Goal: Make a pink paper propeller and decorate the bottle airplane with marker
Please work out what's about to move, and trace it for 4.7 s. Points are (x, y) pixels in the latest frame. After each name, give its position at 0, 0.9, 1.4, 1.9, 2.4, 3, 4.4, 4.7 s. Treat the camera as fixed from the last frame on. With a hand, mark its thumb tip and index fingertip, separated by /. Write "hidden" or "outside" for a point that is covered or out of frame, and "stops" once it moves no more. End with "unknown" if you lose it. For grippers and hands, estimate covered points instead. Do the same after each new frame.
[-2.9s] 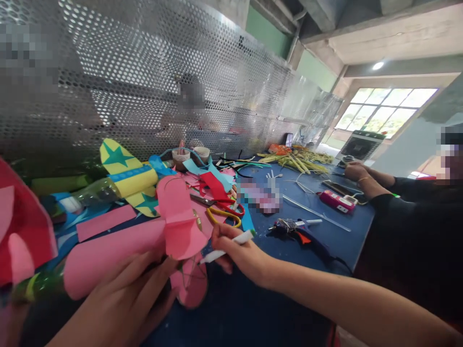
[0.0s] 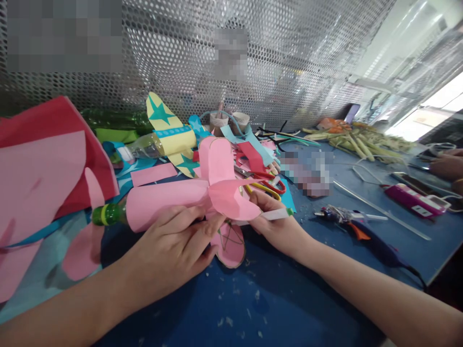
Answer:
right hand: (241, 214)/(254, 217) (242, 210)/(257, 217) (242, 211)/(257, 216) (241, 211)/(257, 216) (241, 212)/(256, 216) (243, 212)/(258, 216) (232, 218)/(246, 219) (231, 217)/(246, 219)

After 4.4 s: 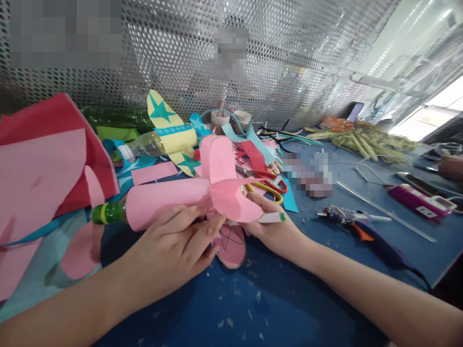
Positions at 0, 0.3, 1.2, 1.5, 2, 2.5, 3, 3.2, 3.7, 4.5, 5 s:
right hand: (233, 218)/(248, 219) (232, 217)/(247, 218) (237, 213)/(250, 216) (237, 213)/(251, 217) (240, 213)/(251, 216) (242, 213)/(252, 216) (238, 214)/(247, 216) (237, 216)/(249, 217) (235, 216)/(249, 219) (232, 219)/(249, 220) (233, 221)/(249, 222)

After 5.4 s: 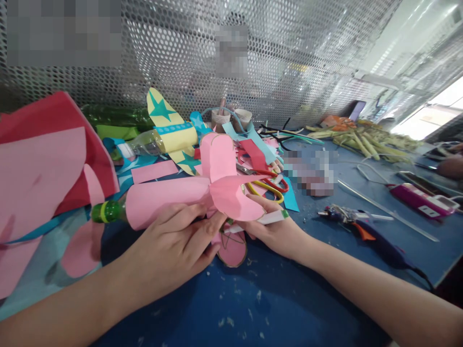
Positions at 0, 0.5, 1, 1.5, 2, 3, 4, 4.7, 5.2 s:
white marker with green tip: (261, 221) (262, 220) (262, 220) (265, 219) (263, 220) (264, 218) (266, 215) stops
right hand: (234, 220)/(251, 221) (235, 220)/(249, 221) (238, 220)/(254, 222) (241, 220)/(254, 221) (238, 217)/(253, 222) (236, 217)/(252, 220) (238, 212)/(253, 216) (241, 211)/(254, 215) (243, 211)/(256, 216)

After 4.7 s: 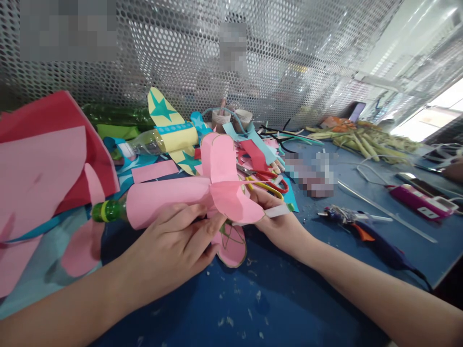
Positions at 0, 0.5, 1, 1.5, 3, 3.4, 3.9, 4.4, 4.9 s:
left hand: (216, 239)/(223, 215) (215, 239)/(224, 219) (215, 240)/(223, 222) (216, 238)/(224, 216) (210, 236)/(222, 228) (211, 238)/(214, 237) (210, 236)/(215, 235) (213, 238)/(220, 228) (213, 239)/(217, 231)

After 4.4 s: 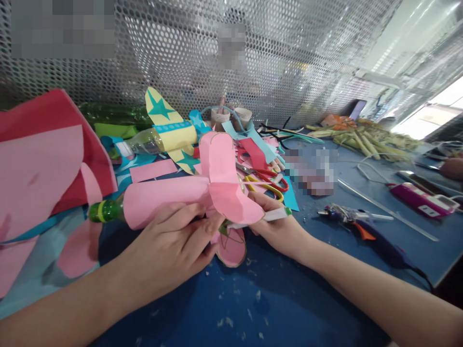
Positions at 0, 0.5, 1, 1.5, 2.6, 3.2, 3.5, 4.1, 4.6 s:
left hand: (212, 238)/(218, 228) (212, 239)/(216, 231) (213, 239)/(219, 223) (213, 239)/(216, 228) (211, 237)/(222, 222) stops

